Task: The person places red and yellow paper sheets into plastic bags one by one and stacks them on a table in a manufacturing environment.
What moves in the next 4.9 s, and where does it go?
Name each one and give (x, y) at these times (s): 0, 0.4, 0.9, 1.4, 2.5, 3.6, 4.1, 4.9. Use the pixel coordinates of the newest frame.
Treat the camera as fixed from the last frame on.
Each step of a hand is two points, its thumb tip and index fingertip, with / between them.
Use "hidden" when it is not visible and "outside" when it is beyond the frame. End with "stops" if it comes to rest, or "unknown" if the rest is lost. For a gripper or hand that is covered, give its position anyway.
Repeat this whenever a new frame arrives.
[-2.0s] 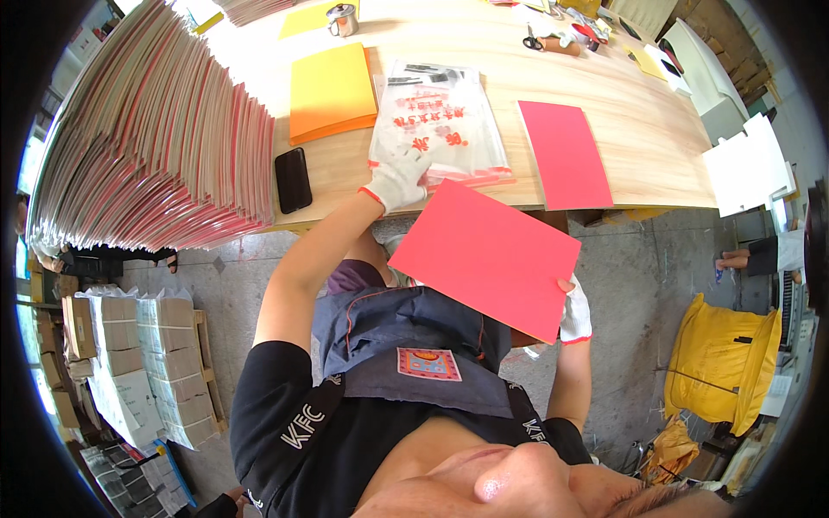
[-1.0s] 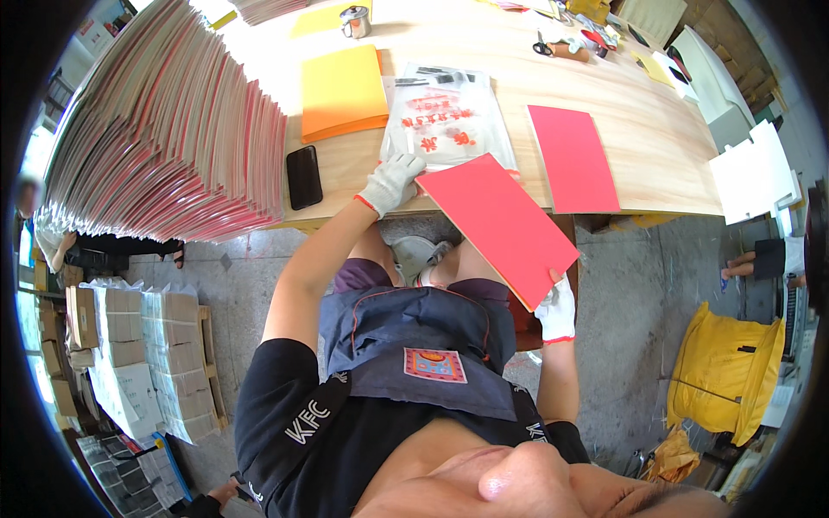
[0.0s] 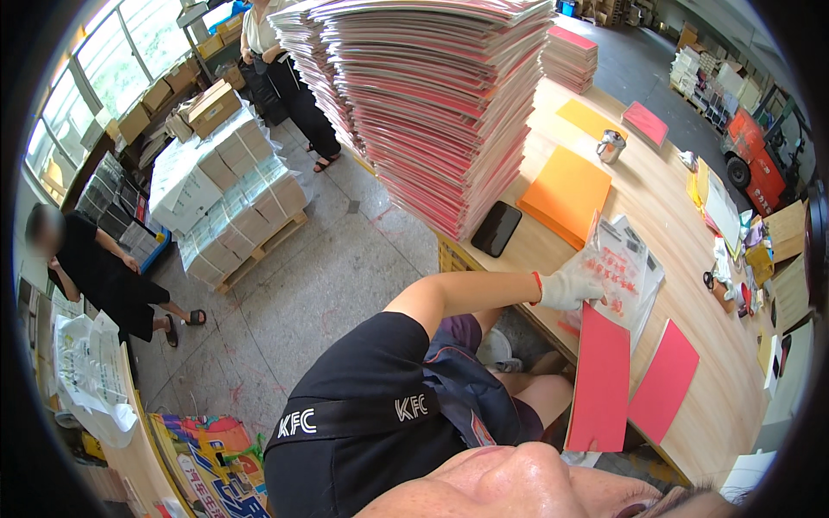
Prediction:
red paper sheets: (601, 379) (598, 380) (593, 381) (592, 332) (592, 321) (609, 304) outside hidden
clear printed plastic bag: (611, 275) (607, 278) (606, 279) (591, 321) (592, 320) (609, 304) outside hidden
left hand: (588, 304)/(594, 304) (579, 322)/(601, 310) (593, 351)/(595, 336) (539, 381)/(544, 379) (514, 341)/(520, 336) (573, 325)/(578, 305) outside (409, 377)/(446, 388)
right hand: (597, 441)/(592, 437) (597, 436)/(588, 439) (581, 439)/(587, 430) (570, 389)/(568, 377) (567, 466)/(564, 464) (595, 379)/(592, 374) (618, 58)/(598, 64) (473, 426)/(459, 407)

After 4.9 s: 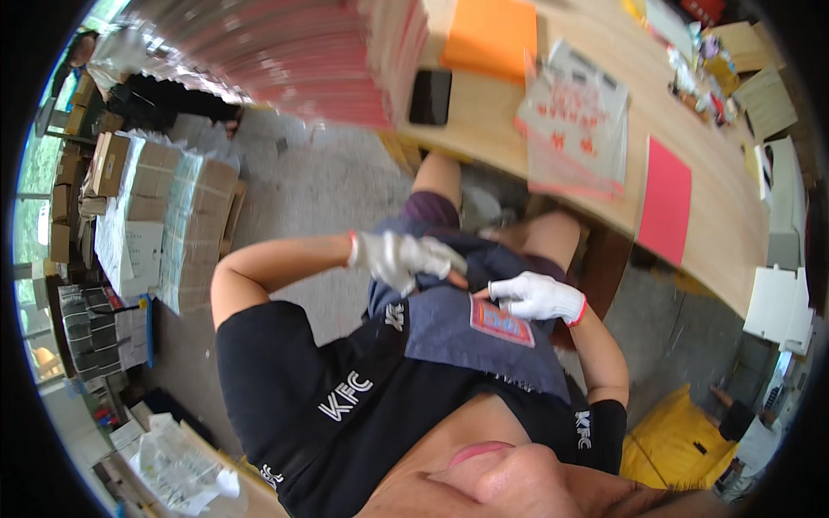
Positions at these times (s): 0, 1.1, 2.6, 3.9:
red paper sheets: (666, 201) (666, 201) (701, 195) (674, 201)
yellow-orange paper sheets: (492, 38) (495, 29) (656, 198) (645, 198)
left hand: (417, 290)/(458, 284) (511, 73)/(514, 63) (647, 274)/(652, 260) (488, 220)/(506, 199)
right hand: (502, 311)/(480, 297) (529, 244)/(528, 246) (676, 237)/(682, 226) (649, 233)/(651, 228)

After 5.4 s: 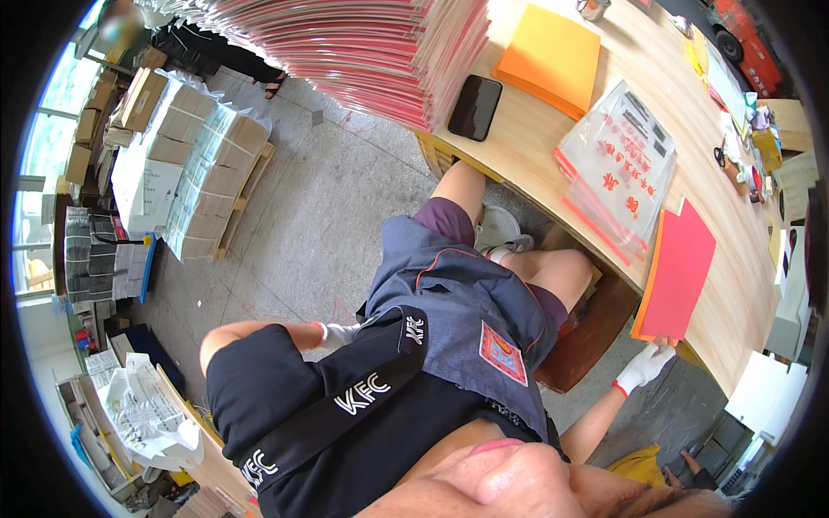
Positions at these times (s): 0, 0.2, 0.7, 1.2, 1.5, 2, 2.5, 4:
red paper sheets: (679, 272) (680, 270) (675, 273) (679, 274) (691, 282) (660, 245) (600, 161) (623, 243)
yellow-orange paper sheets: (648, 285) (646, 276) (644, 275) (650, 278) (662, 277) (616, 249) (565, 213) hidden
left hand: (356, 358)/(369, 343) (365, 354)/(375, 338) (365, 328)/(372, 315) (382, 287)/(386, 274) (377, 289)/(380, 279) (376, 286)/(376, 279) (559, 130)/(557, 93) (592, 177)/(598, 167)
right hand: (655, 345)/(666, 338) (655, 355)/(661, 354) (662, 346)/(658, 336) (659, 335)/(667, 327) (661, 337)/(670, 327) (643, 321)/(654, 302) (644, 256)/(661, 229) (628, 318)/(626, 314)

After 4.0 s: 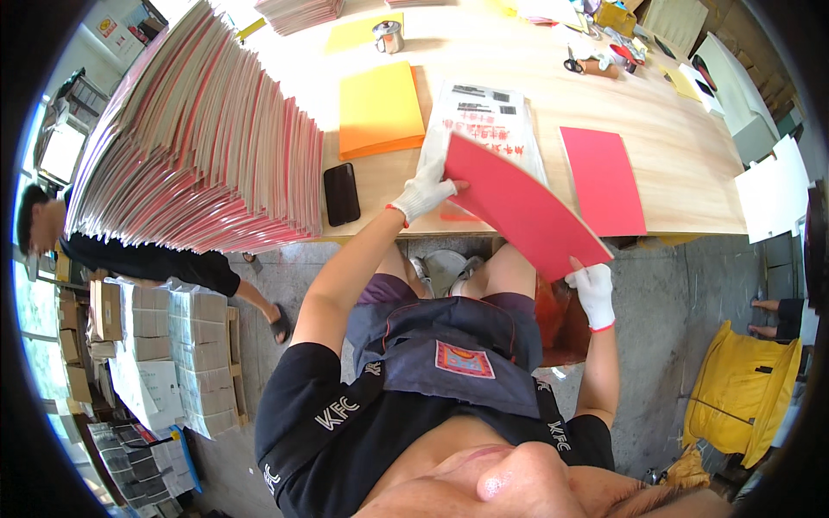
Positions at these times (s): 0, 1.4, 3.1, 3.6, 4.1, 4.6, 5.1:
red paper sheets: (525, 210) (534, 244) (485, 180) (482, 188) (474, 195) (484, 171) (126, 52)
clear printed plastic bag: (486, 132) (481, 152) (479, 181) (478, 189) (476, 193) (475, 176) (67, 119)
left hand: (459, 182)/(460, 170) (454, 180)/(473, 168) (437, 248)/(441, 250) (426, 257)/(426, 249) (427, 248)/(426, 241) (436, 222)/(440, 203) (48, 213)/(52, 190)
right hand: (573, 264)/(572, 261) (577, 292)/(572, 279) (453, 256)/(454, 248) (583, 332)/(583, 328) (519, 254)/(527, 251) (527, 234)/(521, 234) (202, 32)/(209, 53)

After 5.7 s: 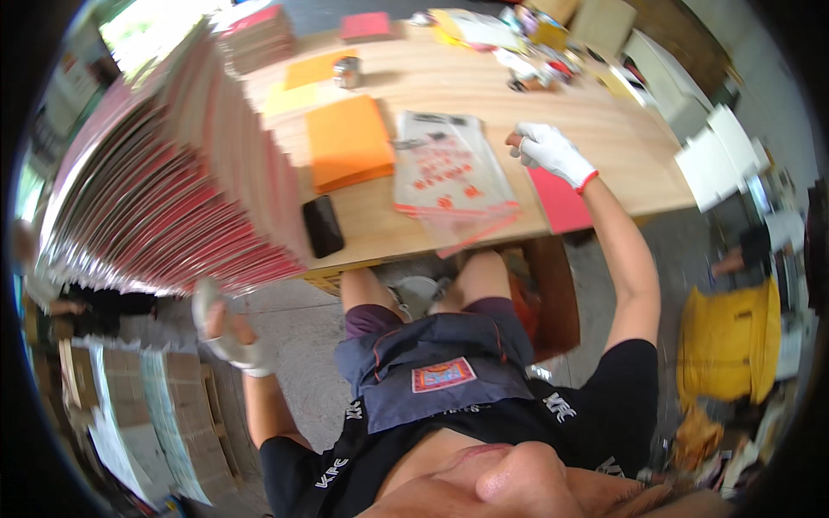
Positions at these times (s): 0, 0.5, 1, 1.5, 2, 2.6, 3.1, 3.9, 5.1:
red paper sheets: (560, 201) (558, 179) (563, 177) (561, 176) (599, 154) (560, 175) (560, 178) (564, 179) (488, 195)
yellow-orange paper sheets: (348, 141) (348, 141) (348, 137) (345, 139) (535, 178) (534, 188) (535, 191) (545, 186) hidden
left hand: (239, 318)/(222, 295) (450, 216)/(444, 193) (366, 174)/(358, 158) (350, 134)/(349, 131) (570, 228)/(566, 220) (454, 286)/(462, 278) (440, 301)/(448, 290) (459, 248)/(458, 224) (438, 190)/(428, 170)
right hand: (517, 146)/(519, 150) (553, 220)/(567, 210) (568, 214)/(569, 209) (570, 212)/(569, 202) (609, 208)/(614, 192) (554, 221)/(552, 208) (555, 220)/(550, 205) (576, 228)/(573, 212) (531, 211)/(539, 192)

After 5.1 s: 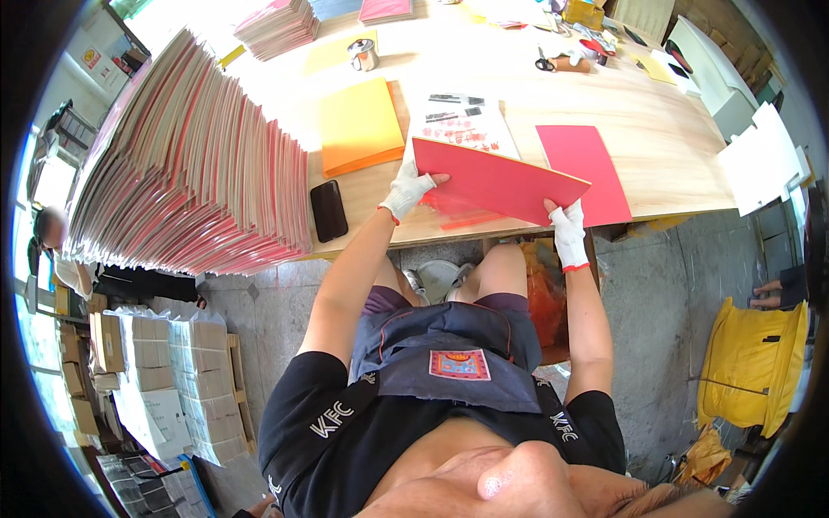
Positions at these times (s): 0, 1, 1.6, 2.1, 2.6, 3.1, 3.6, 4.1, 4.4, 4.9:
red paper sheets: (499, 183) (530, 257) (524, 249) (514, 255) (480, 260) (467, 183) (468, 185) (468, 191) (462, 190) (459, 204)
clear printed plastic bag: (460, 129) (468, 156) (462, 154) (452, 160) (455, 171) (466, 184) (468, 187) (468, 194) (462, 190) (459, 201)
left hand: (446, 176)/(438, 154) (445, 198)/(454, 191) (441, 202)/(457, 186) (460, 226)/(455, 209) (486, 248)/(489, 242) (478, 264)/(485, 262) (425, 254)/(428, 257) (414, 261)/(417, 253) (425, 261)/(429, 250) (411, 248)/(412, 242)
right hand: (549, 203)/(559, 182) (579, 298)/(574, 285) (566, 297)/(565, 281) (555, 309)/(556, 293) (510, 320)/(510, 308) (502, 245)/(489, 241) (442, 263)/(443, 251) (572, 318)/(575, 316) (514, 265)/(514, 247) (519, 253)/(516, 248)

